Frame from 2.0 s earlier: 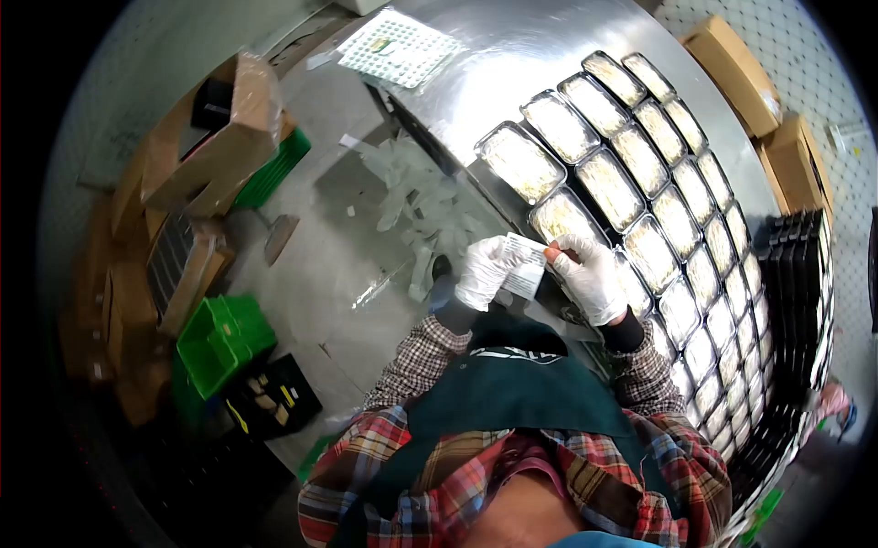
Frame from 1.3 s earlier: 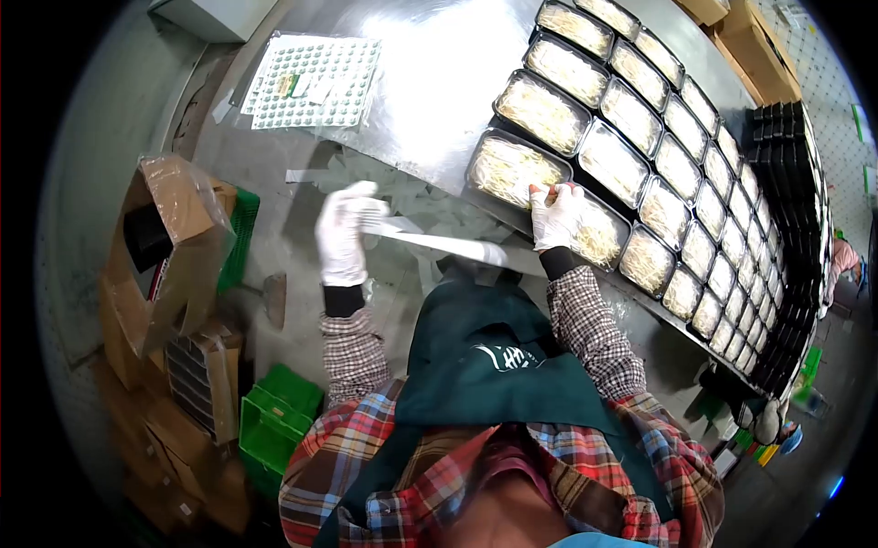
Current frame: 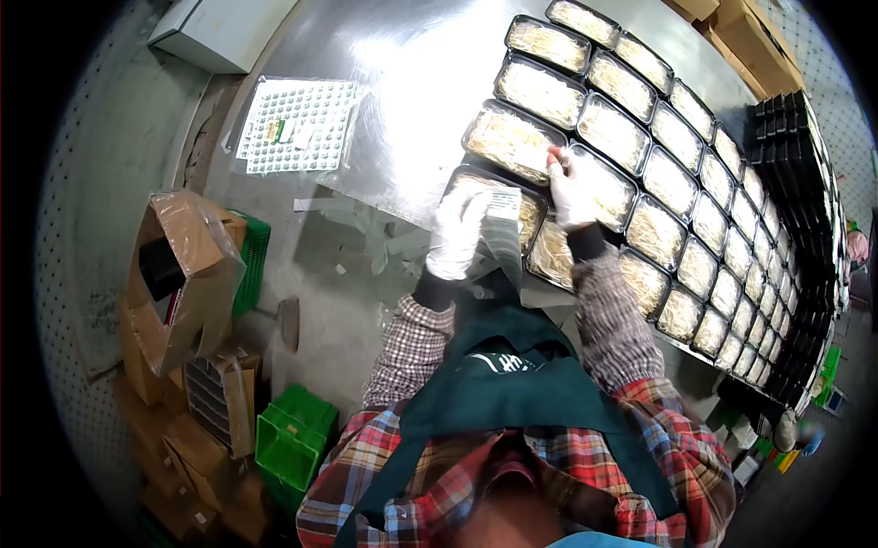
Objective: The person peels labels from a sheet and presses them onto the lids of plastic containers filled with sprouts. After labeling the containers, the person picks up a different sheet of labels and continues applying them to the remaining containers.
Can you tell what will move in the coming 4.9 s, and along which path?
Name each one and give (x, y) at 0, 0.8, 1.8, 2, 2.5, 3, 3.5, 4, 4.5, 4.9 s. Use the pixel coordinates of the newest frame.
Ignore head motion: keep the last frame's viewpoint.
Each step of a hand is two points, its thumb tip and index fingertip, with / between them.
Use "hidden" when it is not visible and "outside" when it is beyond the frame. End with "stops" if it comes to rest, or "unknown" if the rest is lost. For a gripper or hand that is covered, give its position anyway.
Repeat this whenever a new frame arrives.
strip of white labels: (502, 226) (519, 216) (530, 190) (547, 191) (532, 174) (572, 180) (567, 176) (606, 188) (621, 205) (630, 211)
left hand: (486, 199)/(489, 193) (515, 176)/(515, 182) (523, 148)/(524, 141) (544, 148)/(542, 139) (527, 142)/(519, 127) (570, 145)/(566, 141) (557, 152)/(548, 127) (603, 151)/(592, 159) (607, 185)/(609, 163) (626, 172)/(617, 175)
right hand: (544, 160)/(549, 153) (562, 123)/(555, 127) (554, 118)/(552, 114) (564, 133)/(559, 129) (560, 49)/(580, 45) (590, 117)/(583, 114) (593, 26)/(611, 28) (624, 148)/(616, 146) (652, 68)/(667, 74) (653, 170)/(633, 160)

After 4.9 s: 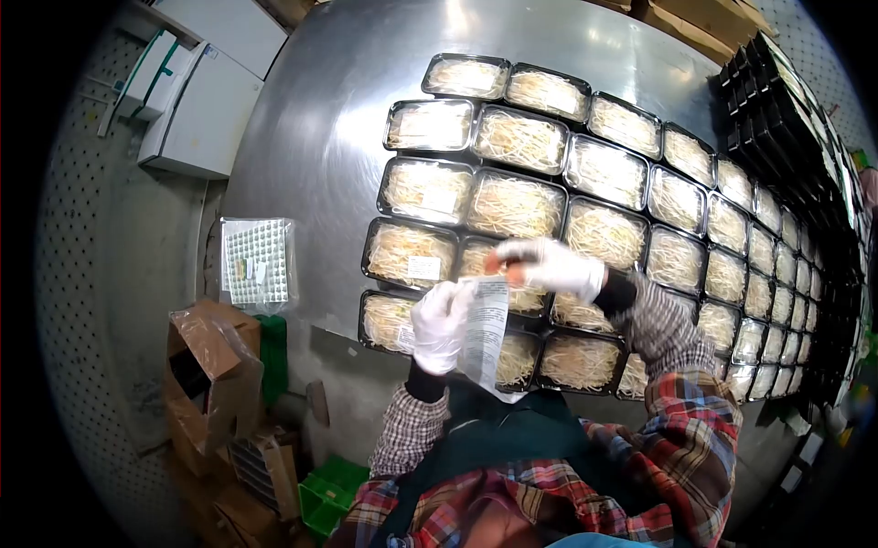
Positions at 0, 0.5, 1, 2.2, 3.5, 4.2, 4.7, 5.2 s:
strip of white labels: (484, 332) (502, 354) (501, 371) (505, 422) (493, 461) (485, 461) (552, 456) (581, 434)
left hand: (473, 289)/(466, 293) (488, 326)/(491, 303) (499, 326)/(498, 323) (511, 400)/(510, 393) (495, 457)/(496, 451) (481, 449)/(487, 446) (551, 453)/(558, 445) (587, 424)/(587, 416)
right hand: (504, 277)/(490, 265) (530, 147)/(555, 143) (521, 331)/(517, 325) (514, 412)/(513, 406) (550, 396)/(552, 398) (520, 401)/(523, 393) (595, 387)/(608, 387) (596, 428)/(594, 424)

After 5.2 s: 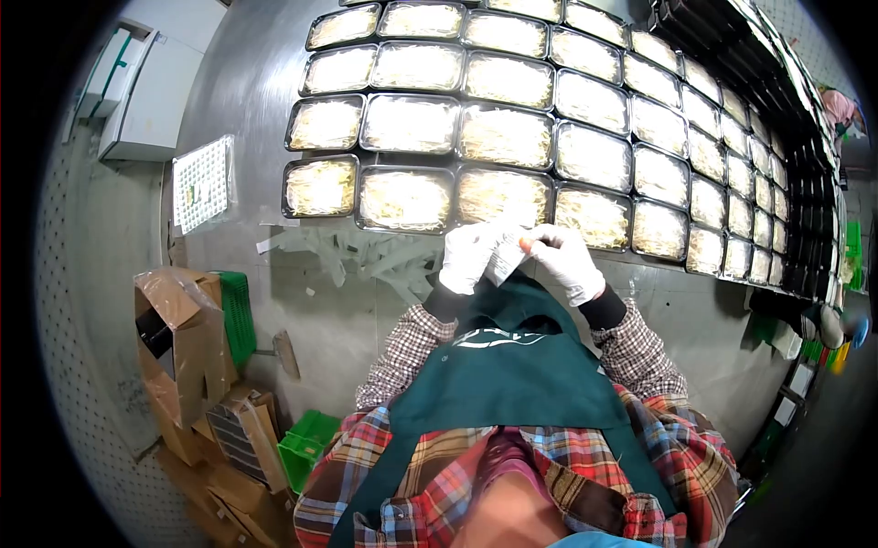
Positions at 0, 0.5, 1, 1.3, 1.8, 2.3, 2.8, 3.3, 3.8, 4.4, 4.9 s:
strip of white labels: (506, 255) (516, 225) (539, 197) (539, 210) (530, 182) (543, 175) (535, 150) (568, 161) (557, 168) (618, 274) (615, 310)
left hand: (507, 234)/(507, 230) (508, 220)/(504, 192) (530, 189)/(529, 184) (522, 204)/(516, 187) (512, 148)/(511, 140) (533, 165)/(532, 138) (512, 108)/(511, 103) (554, 152)/(549, 136) (530, 143)/(534, 137) (612, 263)/(613, 255) (602, 318)/(607, 293)
right hand: (523, 245)/(521, 246) (521, 146)/(542, 141) (554, 174)/(557, 168) (541, 82)/(550, 90) (545, 115)/(532, 116) (530, 30)/(540, 37) (541, 85)/(528, 87) outside/(557, 4) (545, 56)/(538, 52) (627, 262)/(626, 254) (608, 233)/(621, 227)

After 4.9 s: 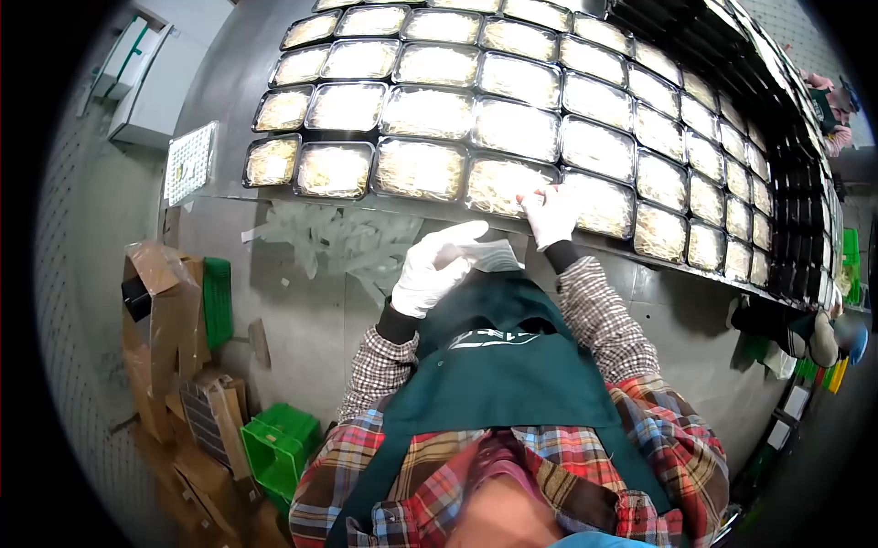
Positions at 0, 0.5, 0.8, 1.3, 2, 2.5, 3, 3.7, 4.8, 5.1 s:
strip of white labels: (491, 255) (549, 218) (525, 236) (520, 209) (543, 187) (552, 155) (556, 161) (555, 132) (570, 126) (564, 114)
left hand: (474, 262)/(480, 234) (540, 217)/(542, 199) (512, 238)/(510, 228) (515, 206)/(511, 196) (543, 194)/(533, 192) (545, 151)/(536, 139) (545, 135)/(536, 128) (561, 130)/(554, 126) (563, 111)/(557, 112) (557, 94)/(554, 99)
right hand: (523, 198)/(541, 193) (570, 203)/(570, 192) (569, 135)/(567, 137) (550, 152)/(539, 146) (537, 85)/(542, 84) (574, 114)/(562, 110) (550, 30)/(541, 35) (531, 41)/(540, 38) (547, 15)/(553, 13) (570, 32)/(563, 28)

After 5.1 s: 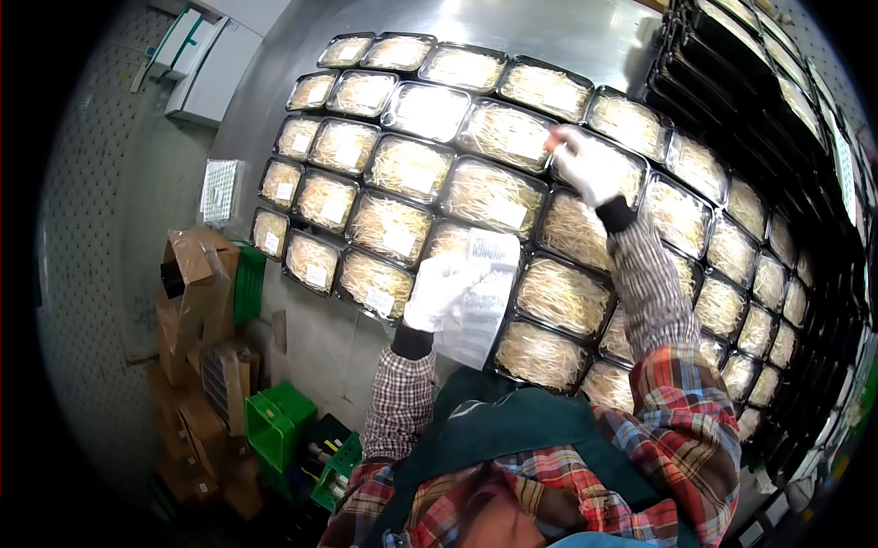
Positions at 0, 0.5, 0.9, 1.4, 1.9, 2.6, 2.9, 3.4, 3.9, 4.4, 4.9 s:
strip of white labels: (483, 295) (530, 314) (508, 309) (550, 307) (499, 322) (542, 363) (501, 371) (500, 410) (504, 431) (495, 438) (491, 448)
left hand: (481, 269)/(483, 268) (549, 274)/(551, 264) (513, 278)/(515, 260) (562, 312)/(565, 287) (505, 323)/(509, 307) (534, 375)/(535, 354) (498, 383)/(504, 363) (503, 417)/(511, 392) (492, 432)/(498, 417) (490, 441)/(495, 424) (475, 457)/(473, 451)
right hand: (552, 149)/(549, 137) (631, 170)/(625, 164) (658, 130)/(665, 119) (613, 250)/(611, 242) (626, 188)/(645, 177) (646, 307)/(649, 297) (597, 251)/(623, 248) (523, 402)/(528, 395) (585, 327)/(592, 321) (508, 449)/(510, 434) (555, 388)/(562, 382)

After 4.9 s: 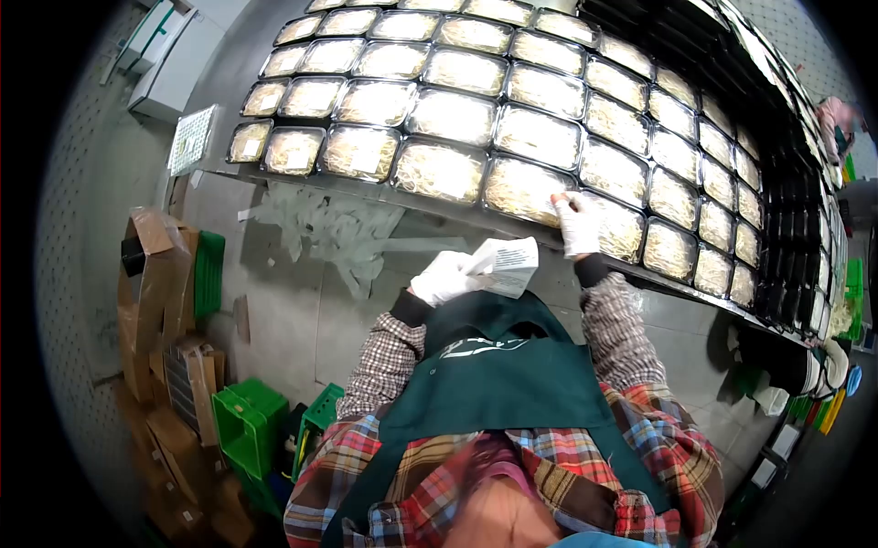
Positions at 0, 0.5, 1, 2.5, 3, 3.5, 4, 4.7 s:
strip of white labels: (506, 266) (512, 280) (604, 276) (518, 444) (642, 334) (637, 256) (676, 214) (669, 199)
left hand: (490, 283)/(486, 280) (494, 290)/(492, 282) (593, 290)/(594, 274) (465, 547)/outside (632, 316)/(628, 313) (633, 257)/(629, 231) (668, 199)/(661, 198) (657, 188)/(659, 172)
right hand: (554, 199)/(558, 198) (533, 274)/(535, 251) (717, 239)/(712, 238) (529, 413)/(525, 417) (661, 324)/(670, 318) (632, 181)/(637, 177) (693, 204)/(690, 199) (645, 131)/(650, 123)

